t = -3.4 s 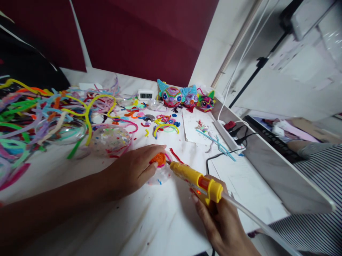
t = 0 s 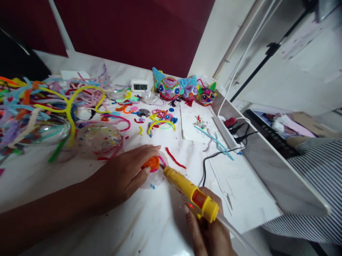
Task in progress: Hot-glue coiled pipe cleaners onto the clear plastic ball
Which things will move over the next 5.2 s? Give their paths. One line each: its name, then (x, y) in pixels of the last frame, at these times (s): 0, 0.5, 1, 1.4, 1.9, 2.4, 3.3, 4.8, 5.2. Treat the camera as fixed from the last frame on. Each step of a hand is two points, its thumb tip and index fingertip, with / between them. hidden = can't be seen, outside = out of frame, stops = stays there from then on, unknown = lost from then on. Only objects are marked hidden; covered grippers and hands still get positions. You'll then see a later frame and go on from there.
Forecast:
yellow hot glue gun: hidden (191, 203) (191, 191) (189, 188) (189, 187) (191, 197) (190, 188) (191, 196) (192, 202)

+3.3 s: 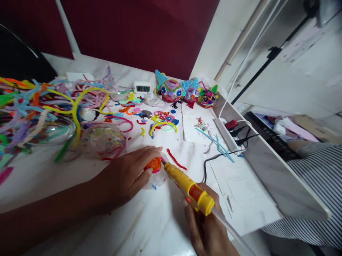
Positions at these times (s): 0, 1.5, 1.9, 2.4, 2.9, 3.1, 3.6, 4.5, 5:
yellow hot glue gun: (191, 189) (193, 196) (193, 201) (192, 190) (191, 190) (192, 192) (197, 197) (201, 165) (201, 165)
right hand: (189, 205)/(188, 188) (189, 213)/(190, 194) (188, 217)/(190, 198) (188, 205)/(189, 188) (188, 207)/(189, 189) (189, 208)/(190, 190) (192, 213)/(194, 193) (183, 174)/(181, 170) (167, 171)/(167, 173)

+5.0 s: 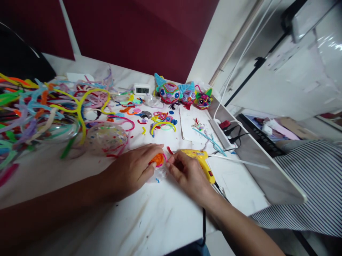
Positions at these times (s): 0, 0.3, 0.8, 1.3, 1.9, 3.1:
short pink pipe cleaner: (166, 159) (164, 163) (164, 165) (164, 163) (165, 159) (159, 165)
left hand: (152, 162)/(165, 151) (153, 163)/(166, 156) (153, 164)/(166, 157) (153, 164)/(166, 156) (154, 164)/(166, 155) (152, 163)/(159, 145)
right hand: (169, 165)/(169, 167) (166, 166)/(166, 169) (168, 169)/(164, 170) (167, 168)/(165, 168) (168, 163)/(165, 162) (166, 158)/(157, 152)

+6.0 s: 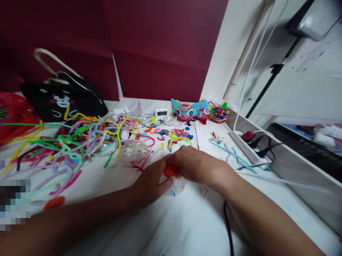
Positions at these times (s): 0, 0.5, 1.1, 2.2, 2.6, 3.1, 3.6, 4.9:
long yellow pipe cleaner: (119, 129) (119, 129) (119, 129) (119, 129) (119, 129) (118, 132) (117, 134) (206, 106)
left hand: (173, 178)/(175, 167) (173, 176)/(179, 159) (173, 177)/(175, 157) (179, 201)/(187, 172) (178, 199)/(188, 175) (143, 123)/(147, 125) (131, 121)/(128, 115) (165, 127)/(158, 137)
right hand: (179, 168)/(170, 169) (183, 169)/(173, 169) (189, 162)/(177, 161) (192, 154)/(186, 154) (191, 154)/(184, 149) (192, 152)/(188, 150) (192, 153)/(189, 150) (258, 67)/(256, 86)

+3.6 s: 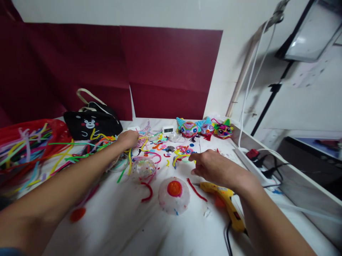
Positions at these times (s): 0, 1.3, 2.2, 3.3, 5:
long yellow pipe cleaner: (130, 150) (200, 136) (222, 131) (221, 134) hidden
left hand: (142, 138)/(140, 134) (169, 150)/(163, 158) (171, 154)/(174, 158) (171, 150)/(174, 156) (179, 228)/(188, 179)
right hand: (194, 171)/(191, 168) (238, 109)/(240, 120) (283, 102)/(286, 110) unknown

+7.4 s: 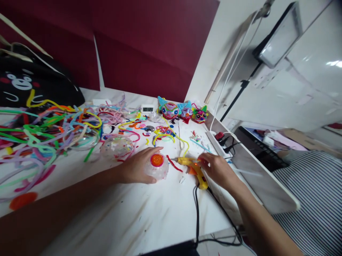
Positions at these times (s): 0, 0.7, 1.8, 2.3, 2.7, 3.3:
clear plastic ball with orange coil: (157, 165) (158, 166) (154, 172) stops
left hand: (153, 180)/(162, 149) (155, 182)/(162, 148) (155, 191)/(158, 155) (157, 191)/(160, 160) stops
right hand: (201, 162)/(196, 162) (197, 174)/(198, 176) (188, 171)/(192, 162) (186, 176)/(187, 174) (186, 176)/(185, 176) (188, 179)/(187, 174)

